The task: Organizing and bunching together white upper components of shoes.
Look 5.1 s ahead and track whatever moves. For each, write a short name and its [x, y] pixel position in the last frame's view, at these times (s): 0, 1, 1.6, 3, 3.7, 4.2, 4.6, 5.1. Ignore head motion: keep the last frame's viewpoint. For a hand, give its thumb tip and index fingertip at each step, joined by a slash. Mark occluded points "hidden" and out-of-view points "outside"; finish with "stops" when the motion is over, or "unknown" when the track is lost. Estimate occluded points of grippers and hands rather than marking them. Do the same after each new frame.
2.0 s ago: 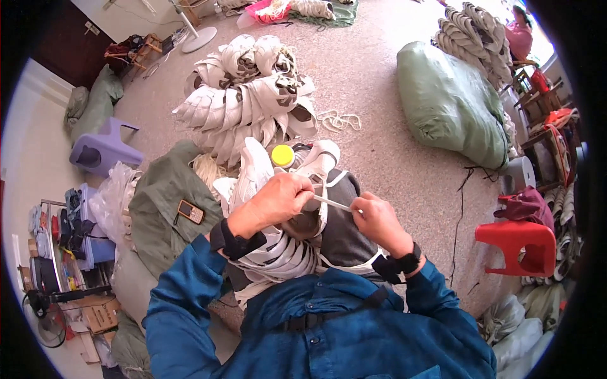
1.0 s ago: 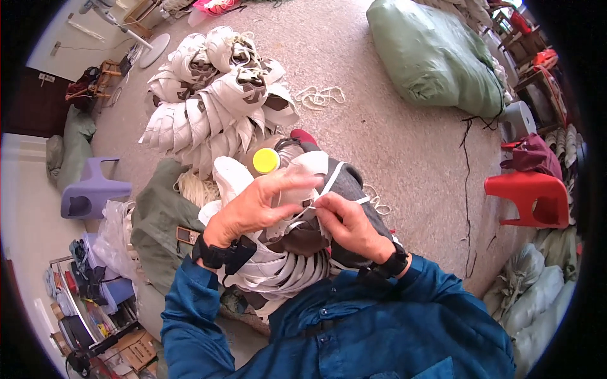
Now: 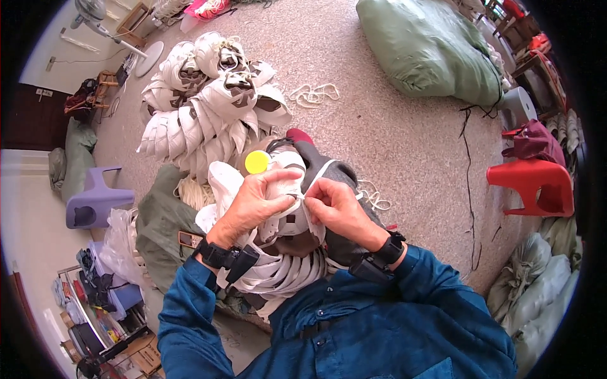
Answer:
white shoe upper with grey lining: [292, 201] [290, 200] [289, 201] [288, 211] [295, 194] [293, 196] [292, 188] [295, 189]
flat white shoelace: [303, 196] [301, 196] [295, 194] [251, 223] [333, 171] [314, 184] [315, 181] [319, 181]
left hand: [292, 199]/[300, 178] [292, 199]/[299, 176] [283, 186]/[298, 174] [239, 226]/[250, 216] [264, 177]/[259, 176] [284, 175]/[280, 175] [281, 174]/[281, 172] [284, 175]/[284, 171]
right hand: [308, 199]/[309, 201] [308, 199]/[310, 198] [302, 199]/[303, 196] [295, 166]/[289, 159] [424, 160]/[416, 161] [344, 201]/[337, 186] [284, 205]/[283, 209] [285, 208]/[279, 203]

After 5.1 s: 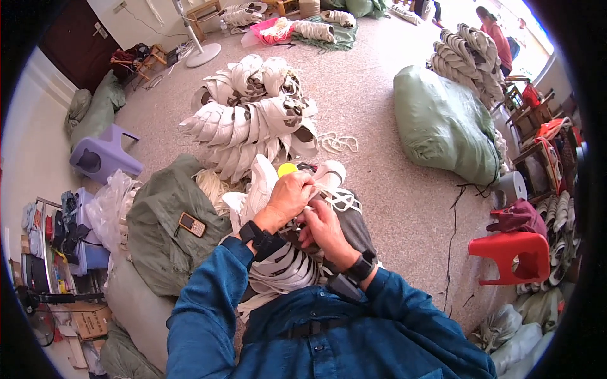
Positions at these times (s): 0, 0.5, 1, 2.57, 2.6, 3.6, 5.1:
flat white shoelace: [337, 197] [334, 196] [321, 189] [310, 208] [308, 209] [307, 211] [326, 241]
left hand: [312, 184]/[312, 183] [305, 196]/[311, 182] [300, 190]/[304, 188] [260, 252]/[261, 248] [253, 255]/[253, 251] [279, 246]/[276, 236] [327, 250]/[325, 246]
right hand: [306, 209]/[300, 206] [331, 221]/[336, 201] [313, 200]/[317, 193] [282, 227]/[278, 219] [283, 227]/[279, 220] [287, 247]/[281, 239] [393, 205]/[385, 203]

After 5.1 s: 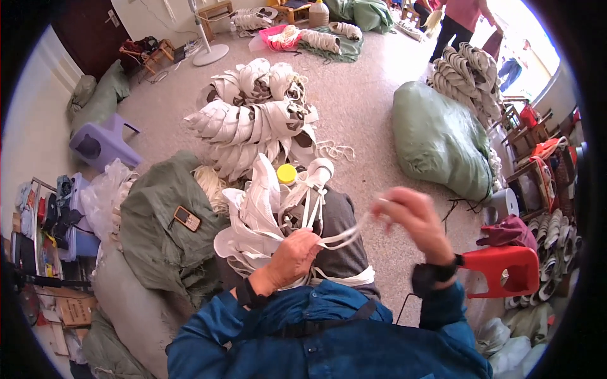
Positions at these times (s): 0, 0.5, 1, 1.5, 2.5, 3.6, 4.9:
white shoe upper with grey lining: [305, 199] [305, 199] [308, 189] [303, 200] [301, 189] [309, 185] [302, 201]
flat white shoelace: [322, 237] [315, 214] [304, 227] [280, 249] [312, 211] [321, 203] [275, 235]
left hand: [322, 248]/[320, 243] [322, 248]/[321, 244] [283, 259]/[280, 282] [230, 292]/[230, 318] [322, 216]/[321, 216] [324, 213]/[321, 218] [233, 250]/[245, 271]
right hand: [388, 205]/[380, 203] [331, 200]/[335, 196] [313, 164]/[321, 166] [318, 166]/[324, 163] [319, 195]/[320, 195] [330, 188]/[331, 184] [306, 164]/[319, 158]

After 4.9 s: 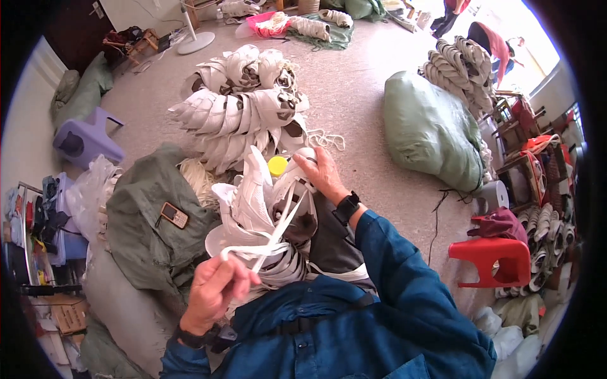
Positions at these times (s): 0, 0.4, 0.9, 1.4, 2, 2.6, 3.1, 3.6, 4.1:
flat white shoelace: [273, 237] [259, 245] [326, 248] [307, 241] [306, 216] [293, 230] [329, 188] [316, 198] [327, 196]
left hand: [228, 256]/[242, 277] [198, 285]/[218, 302] [268, 305]/[295, 318] [212, 296]/[244, 310] [278, 217]/[281, 203] [311, 205]/[298, 199] [191, 162]/[192, 169] [214, 181]/[211, 163] [310, 203]/[308, 197]
right hand: [300, 156]/[313, 149] [303, 160]/[314, 153] [290, 250]/[282, 245] [308, 246]/[302, 250] [303, 228]/[291, 239] [285, 259]/[286, 259] [432, 219]/[427, 230] [462, 246]/[457, 246] [341, 211]/[339, 215]

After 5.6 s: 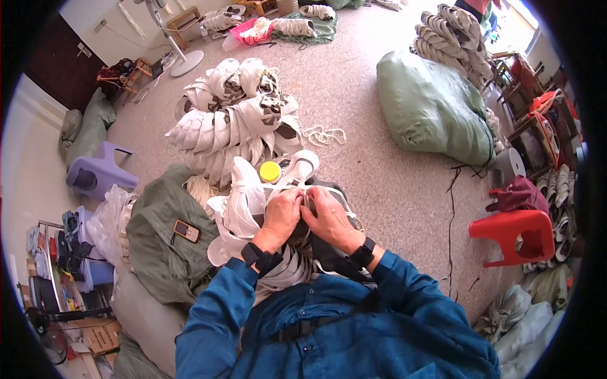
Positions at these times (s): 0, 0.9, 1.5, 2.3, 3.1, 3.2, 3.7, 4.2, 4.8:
flat white shoelace: [313, 189] [299, 192] [291, 190] [289, 192] [330, 187] [328, 188] [316, 188] [317, 188] [305, 186]
left hand: [302, 196]/[302, 194] [290, 202]/[291, 195] [273, 223]/[275, 217] [270, 202]/[277, 188] [282, 184]/[283, 182] [281, 184]/[281, 181] [283, 181]/[287, 183] [283, 181]/[289, 184] [280, 192]/[280, 185]
right hand: [305, 209]/[310, 194] [308, 200]/[311, 197] [309, 202]/[313, 198] [293, 199]/[297, 179] [402, 185]/[396, 183] [400, 188]/[395, 184] [353, 190]/[349, 189] [345, 199]/[340, 200] [293, 202]/[290, 195]

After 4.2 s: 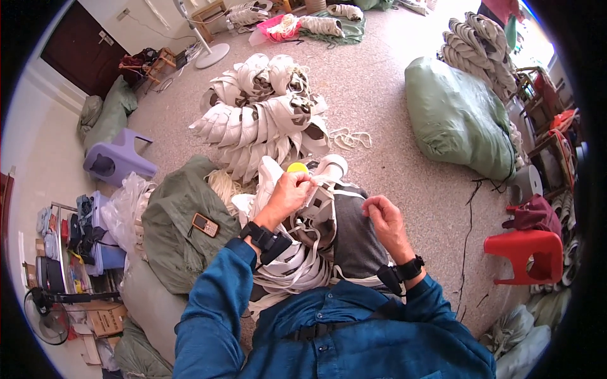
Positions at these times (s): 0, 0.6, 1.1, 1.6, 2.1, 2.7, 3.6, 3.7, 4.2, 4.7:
flat white shoelace: [343, 193] [332, 190] [343, 206] [339, 204] [333, 205] [330, 227] [332, 200] [339, 199] [357, 206] [331, 200]
left hand: [310, 183]/[315, 186] [305, 195]/[306, 187] [305, 195]/[307, 191] [313, 188]/[313, 184] [317, 198]/[317, 187] [322, 201]/[323, 196] [225, 169]/[227, 159] [225, 171]/[224, 160] [326, 216]/[325, 213] [330, 214]/[330, 207]
right hand: [371, 206]/[366, 207] [318, 206]/[317, 199] [405, 238]/[407, 241] [370, 209]/[368, 203] [345, 219]/[351, 224] [330, 250]/[338, 250] [455, 219]/[446, 241] [491, 205]/[481, 221] [478, 198]/[476, 188] [341, 208]/[341, 207]

